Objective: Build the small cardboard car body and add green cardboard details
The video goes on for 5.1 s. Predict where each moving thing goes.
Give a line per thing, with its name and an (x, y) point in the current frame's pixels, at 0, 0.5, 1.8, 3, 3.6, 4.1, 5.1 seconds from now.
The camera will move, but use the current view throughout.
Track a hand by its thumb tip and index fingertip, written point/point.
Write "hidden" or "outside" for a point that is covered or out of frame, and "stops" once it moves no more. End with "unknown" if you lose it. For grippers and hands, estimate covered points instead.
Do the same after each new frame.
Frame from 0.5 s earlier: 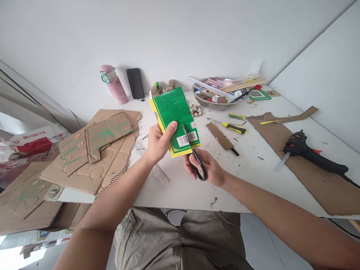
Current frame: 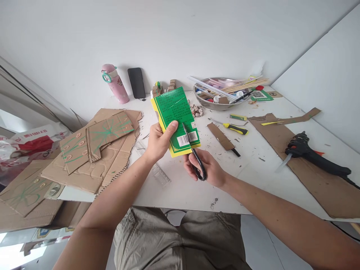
green and yellow printed cardboard: (176, 121) (174, 121) (174, 122) (175, 123) (178, 126) (178, 126) (133, 108)
black-handled scissors: (193, 152) (192, 152) (195, 149) (193, 149) (195, 152) (193, 150) (191, 160)
left hand: (179, 120)/(179, 128) (174, 114)/(174, 121) (175, 112)/(173, 120) (176, 114)/(175, 123) (180, 117)/(178, 126) (181, 115)/(178, 126) (124, 97)/(132, 106)
right hand: (188, 154)/(190, 163) (187, 153)/(188, 163) (189, 146)/(183, 159) (186, 148)/(187, 163) (188, 149)/(188, 165) (188, 148)/(189, 164) (177, 170)/(188, 164)

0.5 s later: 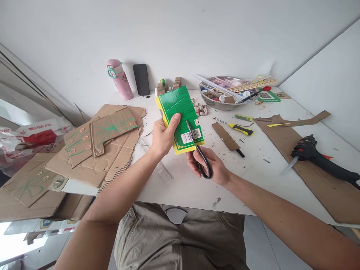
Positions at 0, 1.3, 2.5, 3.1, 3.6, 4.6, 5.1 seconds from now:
green and yellow printed cardboard: (179, 119) (180, 120) (181, 120) (183, 123) (183, 123) (139, 104) (195, 125)
black-handled scissors: (197, 150) (201, 147) (198, 147) (201, 150) (199, 148) (196, 158) (234, 123)
left hand: (181, 111)/(179, 119) (181, 109)/(178, 118) (183, 111)/(181, 120) (187, 114)/(183, 123) (187, 113)/(183, 124) (130, 92)/(137, 102) (194, 127)/(187, 130)
right hand: (193, 150)/(192, 161) (195, 144)/(187, 157) (192, 146)/(191, 161) (195, 146)/(192, 163) (194, 146)/(193, 162) (182, 167)/(193, 162) (205, 130)/(215, 132)

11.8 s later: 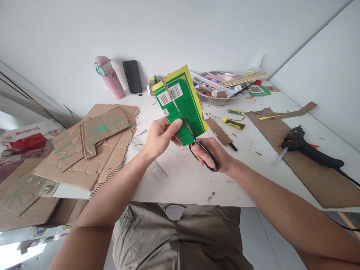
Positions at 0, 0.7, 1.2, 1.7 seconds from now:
green and yellow printed cardboard: (179, 106) (181, 110) (177, 114) (166, 120)
black-handled scissors: (198, 146) (201, 146) (201, 146) (213, 132)
left hand: (189, 117)/(179, 131) (191, 118)/(183, 132) (190, 119)/(181, 136) (173, 112)/(158, 131)
right hand: (183, 144)/(201, 155) (184, 148)/(198, 155) (185, 147)/(198, 155) (210, 137)/(209, 148)

